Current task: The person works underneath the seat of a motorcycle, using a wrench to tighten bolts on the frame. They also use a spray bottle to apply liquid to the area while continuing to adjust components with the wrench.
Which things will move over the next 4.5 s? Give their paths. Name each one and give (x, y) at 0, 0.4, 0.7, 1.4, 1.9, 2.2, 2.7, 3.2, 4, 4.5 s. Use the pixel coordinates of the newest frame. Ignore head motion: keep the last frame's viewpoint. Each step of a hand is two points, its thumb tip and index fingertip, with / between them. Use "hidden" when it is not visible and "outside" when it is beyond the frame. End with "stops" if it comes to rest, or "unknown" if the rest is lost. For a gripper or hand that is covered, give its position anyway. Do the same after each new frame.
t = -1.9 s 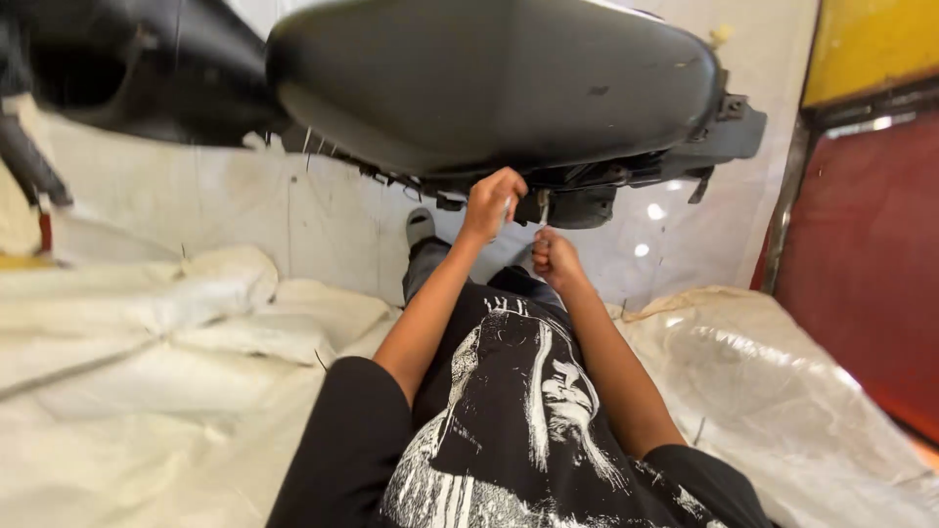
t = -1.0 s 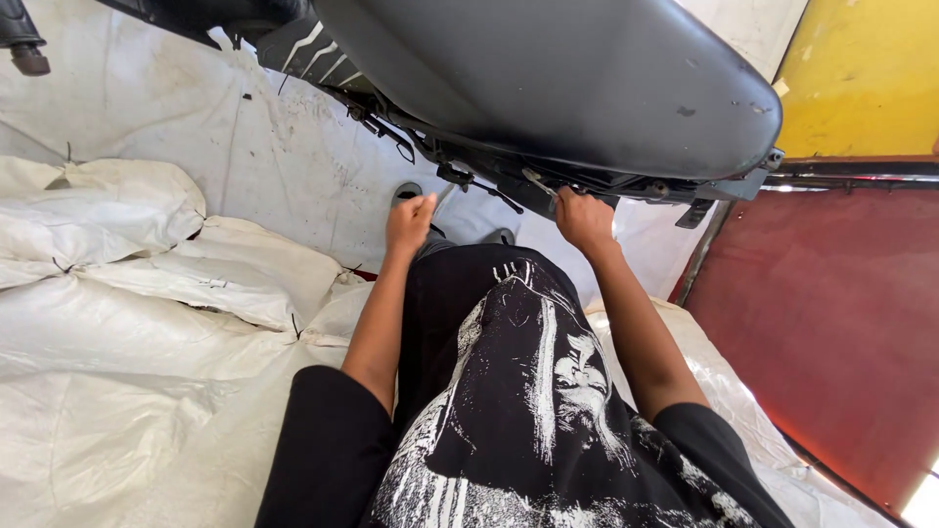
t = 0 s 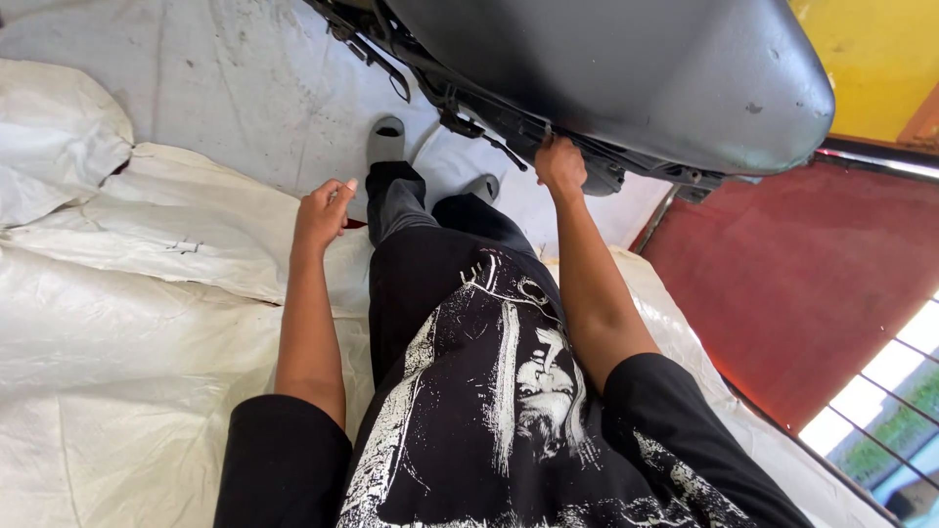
slim silver-grey wrench-like tool: (549, 135) (533, 135) (542, 137) (523, 135) (558, 151) (564, 148) (554, 167) (662, 179) (732, 194) (737, 196)
small clear spray bottle with gold nozzle: hidden (323, 187) (312, 203) (316, 192) hidden hidden hidden hidden (689, 210) (700, 218)
left hand: (353, 187)/(353, 203) (343, 175)/(341, 194) (332, 193)/(330, 212) (337, 180)/(328, 199) (339, 185)/(326, 205) (335, 178)/(322, 198) (346, 183)/(328, 197) (470, 155)/(463, 168) (711, 208)/(692, 209) (725, 215)/(703, 217)
right hand: (549, 141)/(546, 162) (530, 143)/(520, 160) (541, 144)/(536, 154) (528, 153)/(522, 166) (555, 161)/(545, 165) (556, 159)/(554, 167) (566, 180)/(565, 182) (677, 192)/(671, 199) (742, 204)/(739, 204) (750, 209)/(746, 210)

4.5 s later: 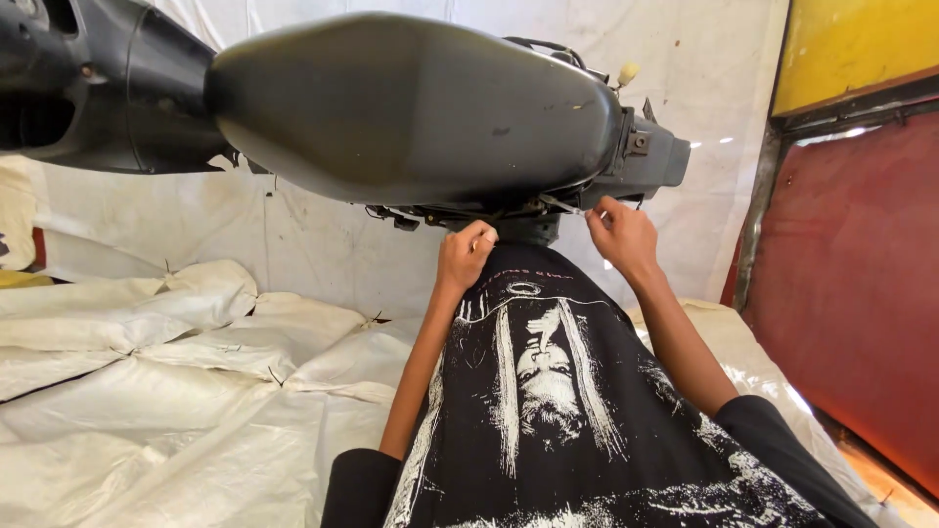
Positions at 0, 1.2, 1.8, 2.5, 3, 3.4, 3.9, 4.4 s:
slim silver-grey wrench-like tool: (572, 208) (653, 162) (647, 162) (639, 163) (663, 119) (662, 140) (652, 153) (651, 132)
small clear spray bottle with gold nozzle: (475, 242) (540, 287) (610, 256) (629, 249) (620, 247) (623, 245) (628, 247) (623, 257)
left hand: (492, 233)/(495, 240) (558, 281)/(551, 290) (612, 233)/(629, 250) (638, 226)/(646, 238) (627, 226)/(632, 244) (627, 223)/(635, 239) (637, 225)/(641, 239) (630, 234)/(637, 246)
right hand: (592, 216)/(598, 219) (675, 170)/(683, 168) (685, 121)/(690, 123) (663, 154)/(668, 157) (682, 118)/(683, 119) (686, 144)/(688, 142) (676, 149)/(678, 148) (675, 128)/(671, 129)

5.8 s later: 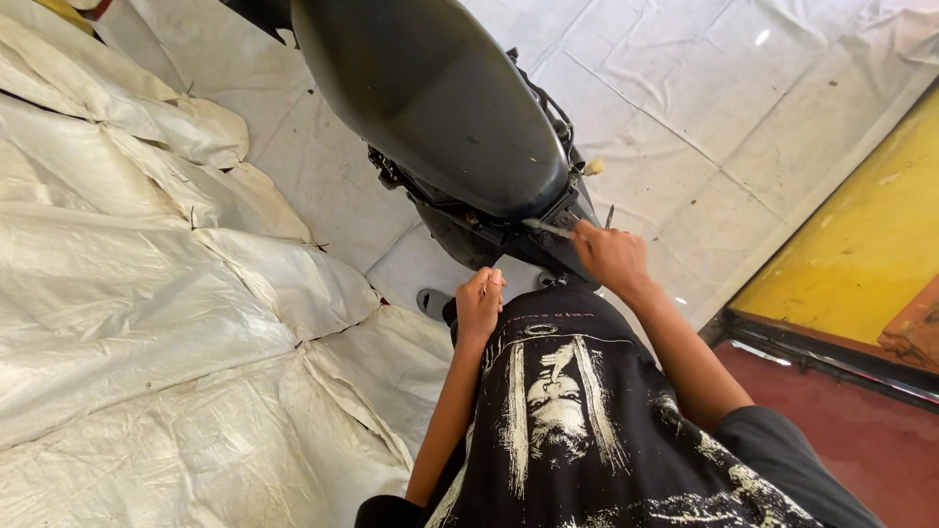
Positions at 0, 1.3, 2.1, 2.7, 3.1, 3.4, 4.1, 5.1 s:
slim silver-grey wrench-like tool: (556, 230) (586, 204) (578, 210) (557, 237) (553, 238) (569, 219) (555, 229) (576, 216)
small clear spray bottle with gold nozzle: (486, 287) (496, 295) (502, 293) (502, 296) (507, 301) (503, 308) (483, 308) (459, 301)
left hand: (498, 275)/(504, 289) (511, 277)/(515, 294) (517, 277)/(521, 293) (508, 280)/(506, 305) (521, 285)/(517, 309) (516, 291)/(518, 313) (497, 293)/(501, 308) (472, 312)/(471, 297)
right hand: (578, 236)/(582, 239) (591, 221)/(587, 237) (582, 227)/(588, 244) (571, 249)/(581, 261) (565, 249)/(577, 259) (575, 230)/(586, 240) (562, 239)/(574, 247) (581, 227)/(589, 241)

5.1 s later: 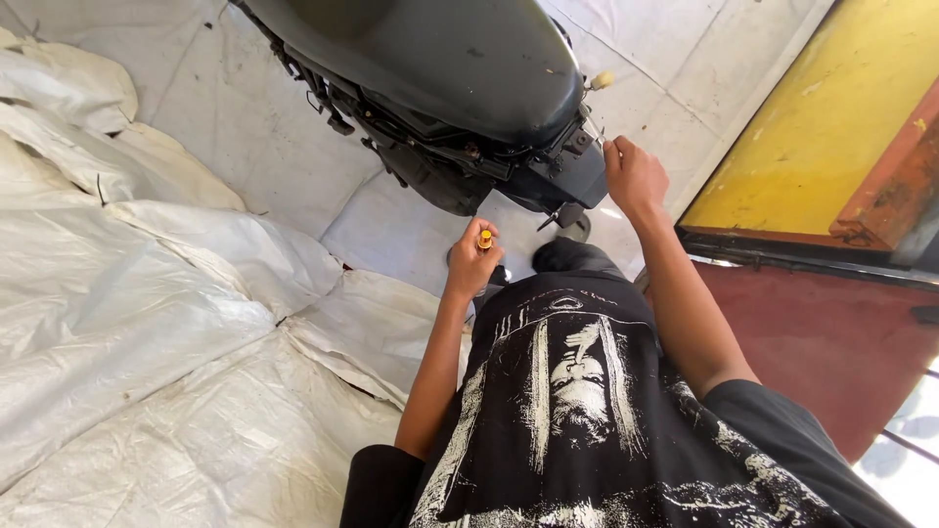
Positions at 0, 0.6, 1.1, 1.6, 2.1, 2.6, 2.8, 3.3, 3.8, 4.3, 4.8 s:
slim silver-grey wrench-like tool: (597, 135) (605, 111) (604, 99) (593, 110) (613, 104) (609, 115) (639, 87) (605, 31) (586, 57) (598, 57) (592, 70)
small clear spray bottle with gold nozzle: (484, 242) (561, 211) (662, 178) (677, 191) (642, 186) (640, 129) (643, 87) (677, 59) (660, 92) (602, 65) (605, 65)
left hand: (501, 252)/(496, 236) (566, 191)/(549, 175) (672, 156)/(620, 141) (686, 167)/(652, 139) (649, 172)/(627, 143) (647, 121)/(620, 102) (640, 83)/(617, 68) (673, 41)/(645, 29) (654, 72)/(620, 73) (608, 57)/(590, 47) (605, 51)/(591, 34)
right hand: (605, 146)/(610, 161) (612, 125)/(614, 132) (630, 103)/(632, 115) (608, 112)/(607, 120) (636, 109)/(641, 118) (628, 100)/(633, 101) (655, 66)/(658, 65) (626, 12)/(632, 14) (607, 41)/(605, 47) (610, 43)/(609, 48) (605, 54)/(609, 67)

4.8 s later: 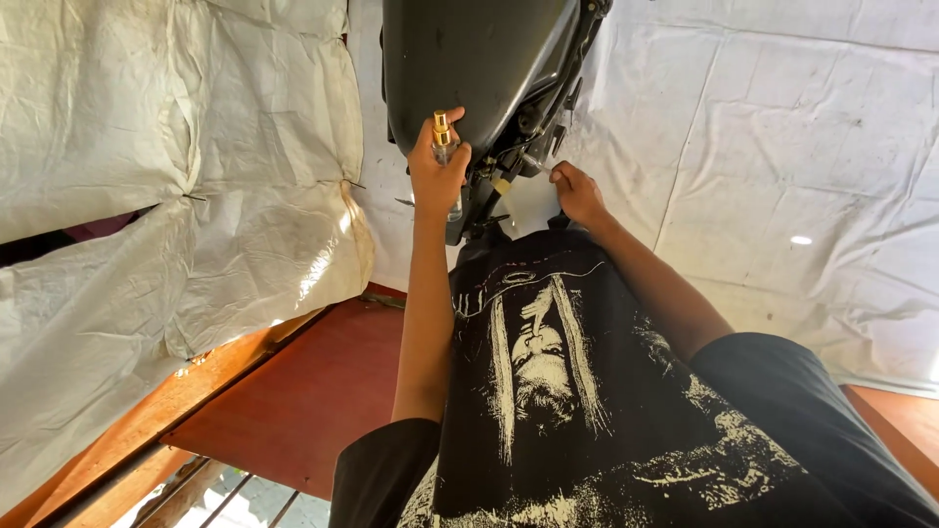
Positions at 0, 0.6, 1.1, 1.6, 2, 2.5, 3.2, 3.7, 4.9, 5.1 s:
slim silver-grey wrench-like tool: (540, 166) (540, 151) (549, 120) (545, 121) (528, 122) (520, 120) (533, 128) (536, 137) (558, 107) (543, 115)
right hand: (558, 170)/(552, 181) (558, 153)/(562, 159) (571, 137)/(567, 144) (558, 130)/(559, 144) (533, 132)/(520, 138) (519, 126)/(508, 132) (539, 141)/(534, 150) (551, 147)/(548, 165) (575, 110)/(576, 135) (552, 118)/(556, 134)

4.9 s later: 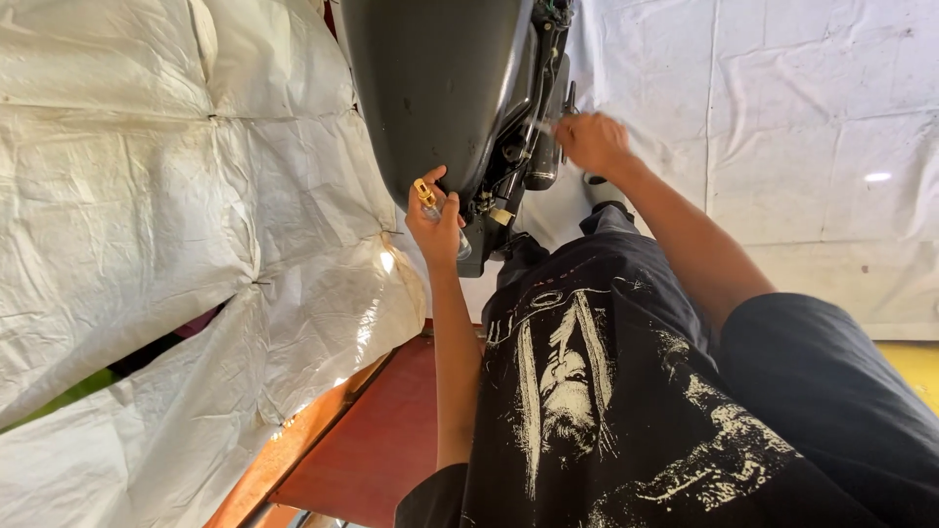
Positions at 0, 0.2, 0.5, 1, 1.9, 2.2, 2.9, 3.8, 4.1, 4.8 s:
slim silver-grey wrench-like tool: (544, 128) (533, 139) (543, 120) (564, 87) (557, 73) (554, 85) (548, 80) (533, 126) (548, 122) (530, 155)
small clear spray bottle with gold nozzle: (436, 214) (438, 215) (435, 213) (440, 216) (456, 216) (452, 217) (450, 223) (453, 226) (450, 222) (443, 226)
left hand: (454, 198)/(441, 173) (452, 195)/(442, 173) (447, 194)/(440, 171) (451, 192)/(442, 169) (461, 200)/(450, 195) (454, 197)/(444, 195) (453, 202)/(442, 202) (456, 201)/(445, 200) (455, 201)/(446, 203) (448, 203)/(438, 200)
right hand: (561, 126)/(570, 148) (542, 140)/(551, 152) (555, 122)/(559, 132) (578, 89)/(580, 101) (573, 75)/(568, 87) (572, 93)/(563, 106) (554, 94)/(542, 112) (541, 133)/(532, 155) (565, 122)/(565, 150) (534, 165)/(519, 179)

